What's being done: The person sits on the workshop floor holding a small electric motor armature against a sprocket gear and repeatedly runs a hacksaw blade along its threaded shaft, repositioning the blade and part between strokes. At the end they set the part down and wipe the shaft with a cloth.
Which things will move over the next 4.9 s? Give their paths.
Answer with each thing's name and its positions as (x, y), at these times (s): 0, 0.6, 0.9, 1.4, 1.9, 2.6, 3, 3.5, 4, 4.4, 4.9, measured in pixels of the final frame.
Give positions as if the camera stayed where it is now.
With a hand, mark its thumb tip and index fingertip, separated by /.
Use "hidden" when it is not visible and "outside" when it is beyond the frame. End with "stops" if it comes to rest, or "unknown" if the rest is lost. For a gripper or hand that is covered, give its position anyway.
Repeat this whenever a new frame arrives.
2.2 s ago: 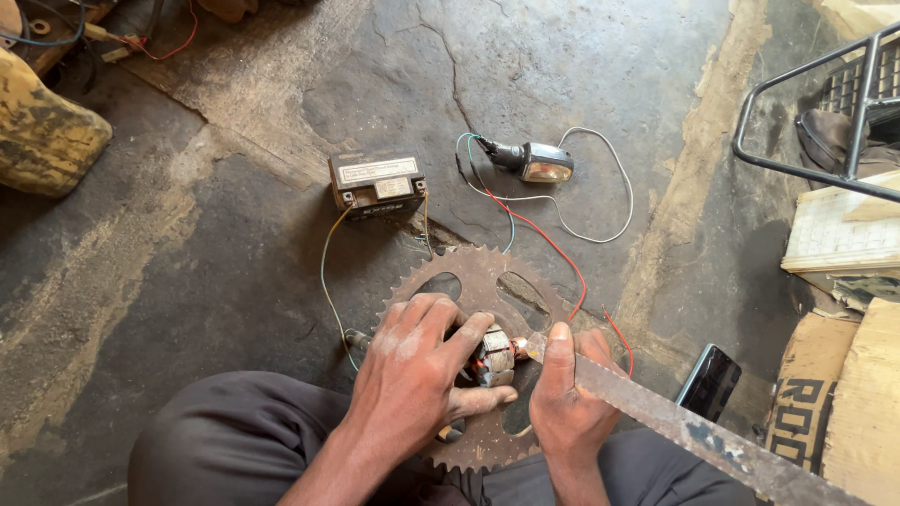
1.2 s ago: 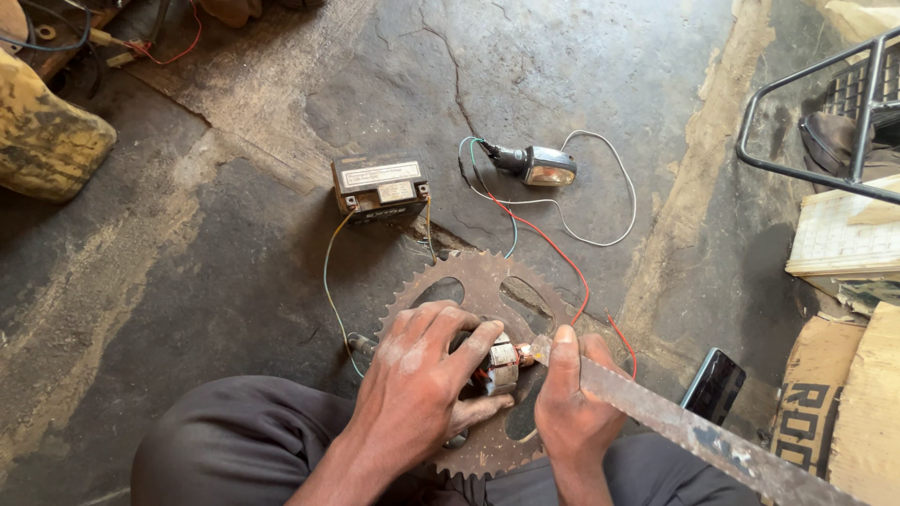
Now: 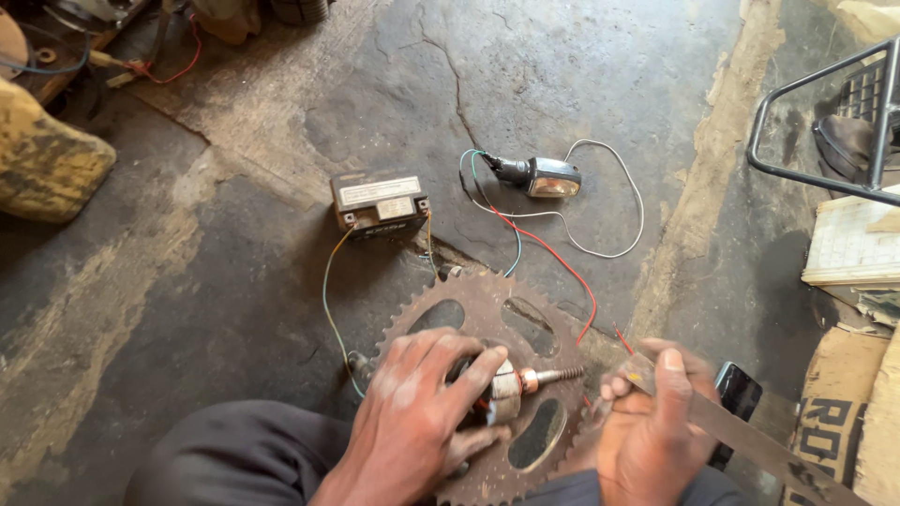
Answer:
long hacksaw blade: (759, 450) (697, 449) (736, 436) (758, 363) (740, 464) (729, 462) (730, 463) (732, 462) (733, 446) (740, 425) outside
small motor armature: (503, 389) (497, 415) (496, 387) (499, 369) (499, 382) (499, 384) (501, 382) (503, 383) (502, 379) (475, 359) (426, 339)
rusty sprocket gear: (485, 389) (475, 398) (485, 388) (488, 376) (485, 386) (482, 383) (483, 383) (484, 383) (483, 380) (461, 364) (428, 347)
left hand: (496, 441)/(498, 352) (488, 444)/(484, 373) (499, 432)/(479, 350) (509, 412)/(479, 331) (504, 431)/(496, 344) (503, 427)/(496, 341) (502, 429)/(498, 339) (505, 429)/(500, 339) (504, 424)/(501, 336) (483, 399)/(473, 321) (444, 368)/(434, 299)
right hand: (670, 365)/(656, 356) (614, 427)/(614, 399) (595, 411)/(592, 376) (568, 352)/(567, 333) (554, 373)/(546, 383) (556, 378)/(545, 387) (551, 378)/(542, 384) (555, 375)/(543, 391) (553, 369)/(544, 384) (533, 354)/(518, 366) (739, 328)/(727, 334)

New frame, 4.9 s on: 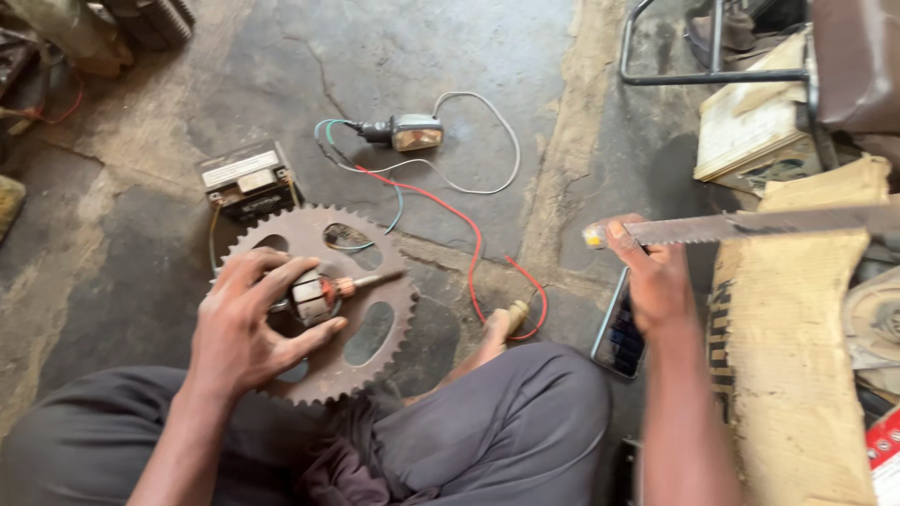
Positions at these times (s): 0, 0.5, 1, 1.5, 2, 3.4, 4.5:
long hacksaw blade: (752, 224) (747, 221) (585, 225) (586, 307) (583, 308) (592, 286) (602, 283)
small motor armature: (312, 297) (308, 297) (360, 296) (385, 316) stops
rusty sprocket gear: (315, 304) (311, 307) (348, 305) (364, 321) stops
left hand: (337, 321)/(311, 260) (334, 320)/(306, 261) (379, 327)/(346, 260) (398, 358)/(369, 278) (397, 364)/(373, 284) (401, 355)/(377, 282) (397, 354)/(376, 279)
right hand: (614, 233)/(609, 242) (618, 235)/(614, 242) (445, 271)/(441, 285) (464, 295)/(465, 310) (469, 300)/(469, 320) (467, 292)/(470, 313) (475, 300)/(473, 305)

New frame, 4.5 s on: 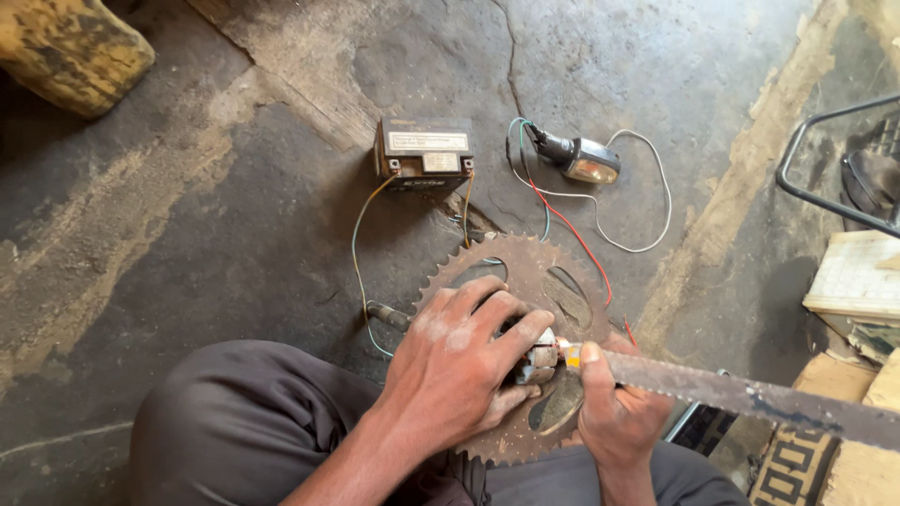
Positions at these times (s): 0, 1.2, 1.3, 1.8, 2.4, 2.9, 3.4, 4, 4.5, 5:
long hacksaw blade: (759, 399) (754, 397) (755, 394) (746, 429) (754, 414) (755, 415) (750, 396) (745, 405) (751, 398) (757, 402)
left hand: (530, 394)/(546, 314) (526, 393)/(544, 313) (526, 391)/(546, 313) (527, 392)/(542, 311) (532, 394)/(536, 309) (549, 403)/(527, 311) (543, 396)/(523, 309) stops

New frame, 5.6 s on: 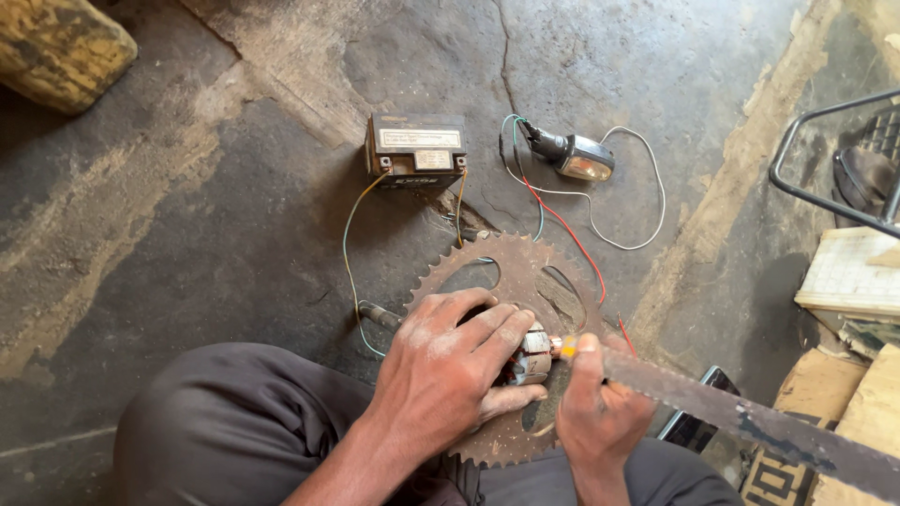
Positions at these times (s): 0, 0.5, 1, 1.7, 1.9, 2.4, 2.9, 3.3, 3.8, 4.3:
long hacksaw blade: (742, 416) (744, 403) (743, 407) (744, 404) (753, 401) (752, 405) (762, 392) (750, 386) (758, 401) (747, 412)
right hand: (585, 345)/(579, 348) (586, 343)/(585, 349) (586, 340)/(582, 350) (591, 340)/(579, 350) (613, 338)/(594, 351) (592, 333)/(582, 340) (598, 325)/(591, 343) (597, 332)/(580, 353) (598, 329)/(586, 346) (588, 338)/(582, 356)

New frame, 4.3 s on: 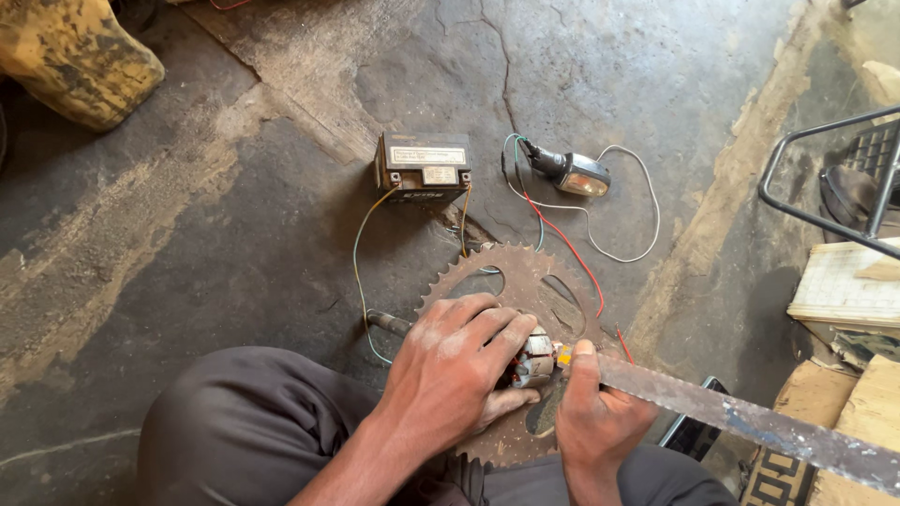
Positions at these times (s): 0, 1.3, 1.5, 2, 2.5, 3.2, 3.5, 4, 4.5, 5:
long hacksaw blade: (740, 419) (736, 418) (736, 424) (738, 419) (735, 430) (736, 441) (736, 442) (744, 453) (736, 449) (719, 463)
right hand: (586, 348)/(581, 366) (582, 354)/(573, 373) (582, 354)/(575, 365) (588, 353)/(582, 363) (587, 353)/(572, 374) (585, 358)/(578, 369) (590, 360)/(574, 381) (612, 361)/(598, 367) (589, 356)/(587, 369) (579, 358)/(576, 377)

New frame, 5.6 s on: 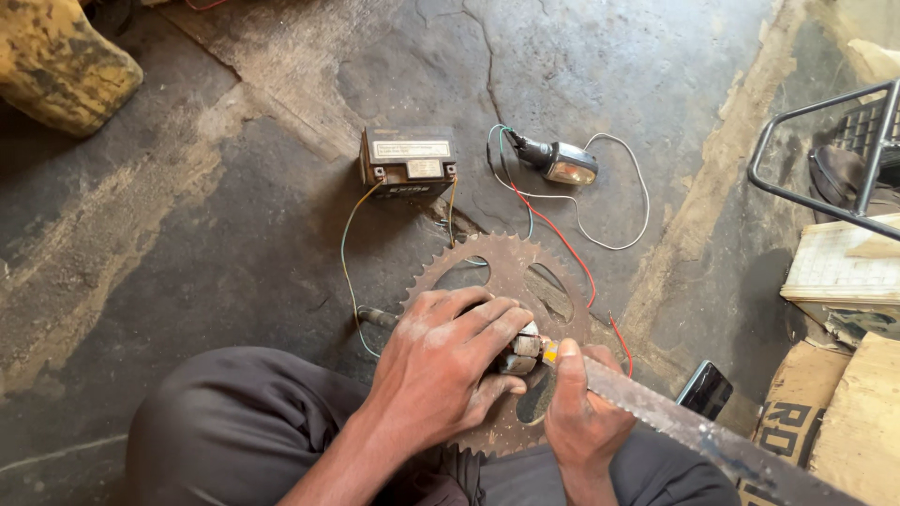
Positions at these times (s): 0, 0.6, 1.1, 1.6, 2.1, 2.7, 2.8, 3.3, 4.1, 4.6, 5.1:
long hacksaw blade: (710, 441) (723, 433) (727, 436) (731, 429) (735, 427) (734, 426) (735, 423) (736, 422) (729, 448) (725, 428) (728, 436)
left hand: (518, 390)/(524, 314) (521, 394)/(526, 315) (538, 387)/(521, 298) (539, 391)/(521, 298) (537, 388)/(524, 300) (536, 388)/(523, 301) (538, 388)/(522, 300) (536, 388)/(523, 301) (532, 391)/(525, 304) (529, 389)/(532, 309) (524, 384)/(531, 312)
right hand: (573, 347)/(569, 362) (579, 344)/(577, 358) (583, 345)/(582, 355) (586, 342)/(582, 353) (586, 342)/(583, 358) (587, 342)/(582, 353) (586, 344)/(581, 356) (586, 345)/(579, 357) (598, 347)/(583, 364) (579, 347)/(572, 363) (582, 347)/(579, 362)

